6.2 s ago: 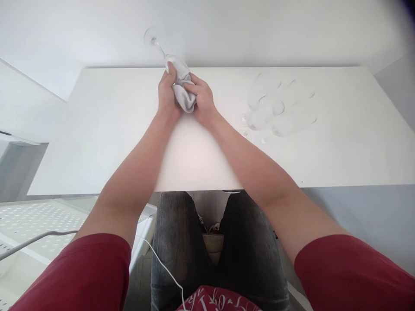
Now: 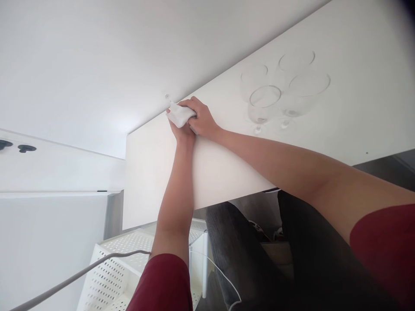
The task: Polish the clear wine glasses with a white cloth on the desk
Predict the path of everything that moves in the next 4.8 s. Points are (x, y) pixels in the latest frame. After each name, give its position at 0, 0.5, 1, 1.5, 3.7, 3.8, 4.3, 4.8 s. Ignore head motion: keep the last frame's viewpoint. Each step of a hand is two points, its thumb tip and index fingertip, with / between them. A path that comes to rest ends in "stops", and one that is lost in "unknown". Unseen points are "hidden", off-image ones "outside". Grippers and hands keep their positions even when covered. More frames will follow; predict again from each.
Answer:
clear wine glass: (175, 108) (180, 105) (180, 109) (186, 104) (184, 103) (180, 105) (187, 103) (194, 110)
white cloth: (182, 115) (186, 110) (182, 118) (194, 101) (187, 110) (183, 117) (192, 104) (199, 96)
left hand: (169, 107)/(180, 102) (175, 109)/(182, 105) (171, 111)/(179, 105) (173, 106)/(182, 102) (171, 106)/(183, 105) (170, 108)/(181, 106) (173, 104)/(183, 104) (181, 103)/(188, 107)
right hand: (188, 113)/(181, 105) (189, 112)/(183, 102) (190, 116)/(183, 106) (192, 107)/(192, 98) (189, 114)/(187, 108) (189, 118)/(185, 109) (195, 113)/(193, 103) (196, 95)/(198, 94)

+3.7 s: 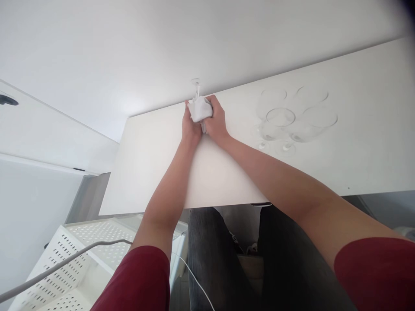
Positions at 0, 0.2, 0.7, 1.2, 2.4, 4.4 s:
clear wine glass: (198, 102) (194, 103) (202, 103) (206, 111) (200, 111) (201, 111)
white cloth: (200, 109) (195, 115) (206, 105) (216, 99) (212, 104) (212, 105)
left hand: (185, 101)/(196, 104) (183, 103)/(194, 104) (188, 100)/(197, 102) (196, 101)/(201, 107) (185, 101)/(193, 109) (187, 102)/(196, 107)
right hand: (201, 113)/(200, 107) (200, 117)/(199, 107) (207, 114)/(208, 105) (213, 98)/(214, 98) (206, 100)/(210, 101) (208, 97)/(211, 99)

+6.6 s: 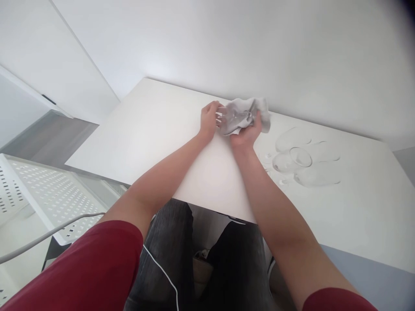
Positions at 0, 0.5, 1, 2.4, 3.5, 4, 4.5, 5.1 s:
clear wine glass: (228, 117) (235, 118) (224, 108) (232, 115) (234, 120) (234, 119) (229, 113) (233, 119)
white cloth: (245, 114) (252, 113) (230, 99) (253, 109) (250, 113) (249, 113) (243, 113) (245, 112)
left hand: (220, 97)/(223, 109) (246, 118)/(236, 115) (227, 101)/(226, 112) (237, 115)/(236, 110) (240, 126)/(241, 121) (239, 124)/(239, 119) (235, 118)/(235, 116) (237, 122)/(237, 117)
right hand: (259, 109)/(249, 109) (272, 110)/(253, 108) (222, 113)/(225, 101) (253, 112)/(248, 106) (251, 115)/(254, 105) (250, 113)/(255, 106) (247, 112)/(249, 101) unknown

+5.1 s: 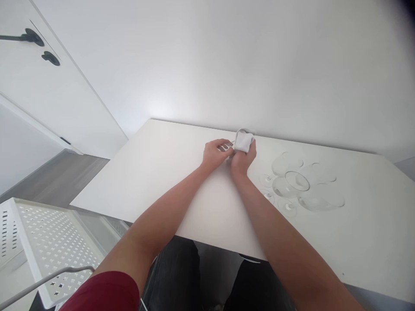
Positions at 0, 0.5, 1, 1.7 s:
white cloth: (238, 143) (239, 142) (235, 144) (229, 146)
left hand: (233, 150)/(233, 146) (232, 149)/(233, 146) (233, 151)/(235, 148) (226, 134)/(229, 137)

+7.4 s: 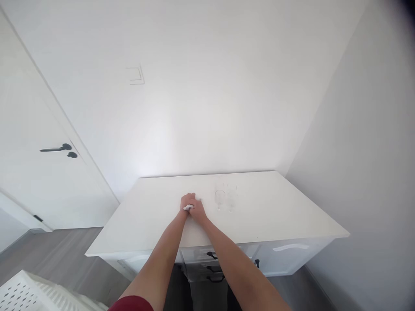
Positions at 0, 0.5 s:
white cloth: (189, 207) (196, 218)
left hand: (198, 201)/(195, 201) (187, 210)/(184, 210)

